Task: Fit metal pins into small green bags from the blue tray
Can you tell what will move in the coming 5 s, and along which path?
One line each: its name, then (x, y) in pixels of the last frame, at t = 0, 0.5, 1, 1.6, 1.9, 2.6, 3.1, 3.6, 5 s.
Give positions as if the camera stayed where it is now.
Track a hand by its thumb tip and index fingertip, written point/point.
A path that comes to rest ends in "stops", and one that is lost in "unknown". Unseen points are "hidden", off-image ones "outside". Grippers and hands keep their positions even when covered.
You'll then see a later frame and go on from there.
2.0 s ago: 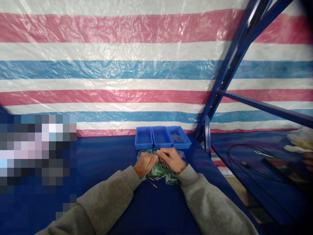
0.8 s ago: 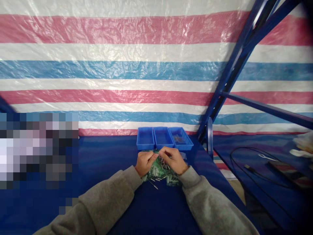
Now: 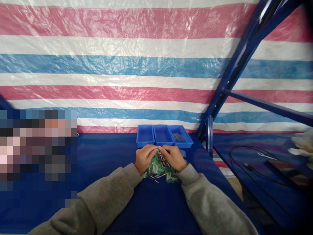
thin metal pin: (157, 149) (157, 150) (158, 147) (148, 124) hidden hidden hidden (147, 135) (147, 135)
thin metal pin: (156, 181) (156, 181) (156, 181) (156, 181) (156, 181) (154, 181) (159, 151) stops
left hand: (156, 151)/(158, 149) (156, 151)/(157, 150) (156, 151)/(159, 147) (148, 130)/(150, 125) (146, 130)/(147, 128) (156, 148)/(158, 149) (155, 146)/(158, 143) (157, 151)/(158, 150) (155, 150)/(156, 151)
right hand: (160, 148)/(165, 158) (163, 146)/(165, 156) (163, 145)/(165, 156) (163, 146)/(165, 156) (161, 147)/(165, 157) (159, 182)/(158, 181) (161, 154)/(160, 154) (160, 149)/(159, 148) (162, 148)/(161, 151)

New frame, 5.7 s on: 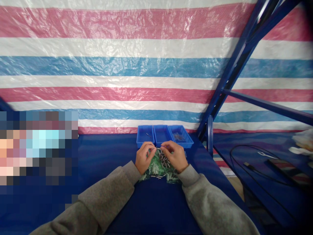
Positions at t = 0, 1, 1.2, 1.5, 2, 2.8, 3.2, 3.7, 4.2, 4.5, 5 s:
left hand: (155, 150)/(156, 150) (156, 151)/(157, 151) (155, 151)/(157, 150) (154, 151)/(155, 153) (155, 151)/(157, 151) (154, 151)/(155, 147) (154, 150)/(154, 146) (155, 151)/(157, 150) (153, 150)/(154, 155) stops
right hand: (163, 148)/(162, 148) (162, 148)/(160, 146) (162, 147)/(160, 146) (164, 145)/(161, 146) (165, 145)/(161, 147) (164, 146)/(161, 148) (157, 154)/(157, 155) (162, 148)/(163, 155) (160, 152)/(159, 152) stops

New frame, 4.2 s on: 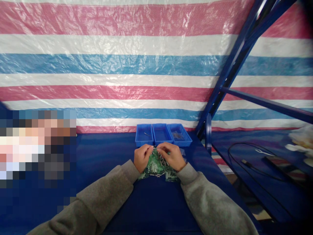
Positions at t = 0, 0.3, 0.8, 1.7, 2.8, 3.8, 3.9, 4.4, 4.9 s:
thin metal pin: (155, 148) (155, 148) (156, 148) (155, 145) (154, 144) (145, 184) (145, 184) (149, 190) (149, 173)
left hand: (152, 149)/(153, 153) (153, 149)/(153, 155) (153, 149)/(153, 155) (154, 149)/(156, 148) (154, 147)/(153, 148) (153, 144)/(155, 145) stops
right hand: (158, 150)/(157, 150) (159, 149)/(158, 151) (159, 149)/(158, 151) (160, 147)/(157, 148) (163, 147)/(160, 147) (163, 146)/(161, 147) (163, 146)/(161, 147) (152, 189)/(147, 186) (152, 176)/(150, 175)

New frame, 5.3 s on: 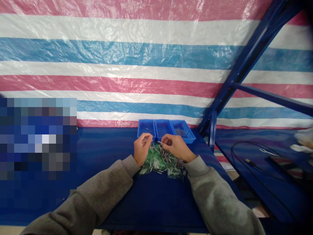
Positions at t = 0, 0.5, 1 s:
left hand: (152, 138)/(153, 138) (158, 144)/(159, 144) (158, 142)/(158, 143)

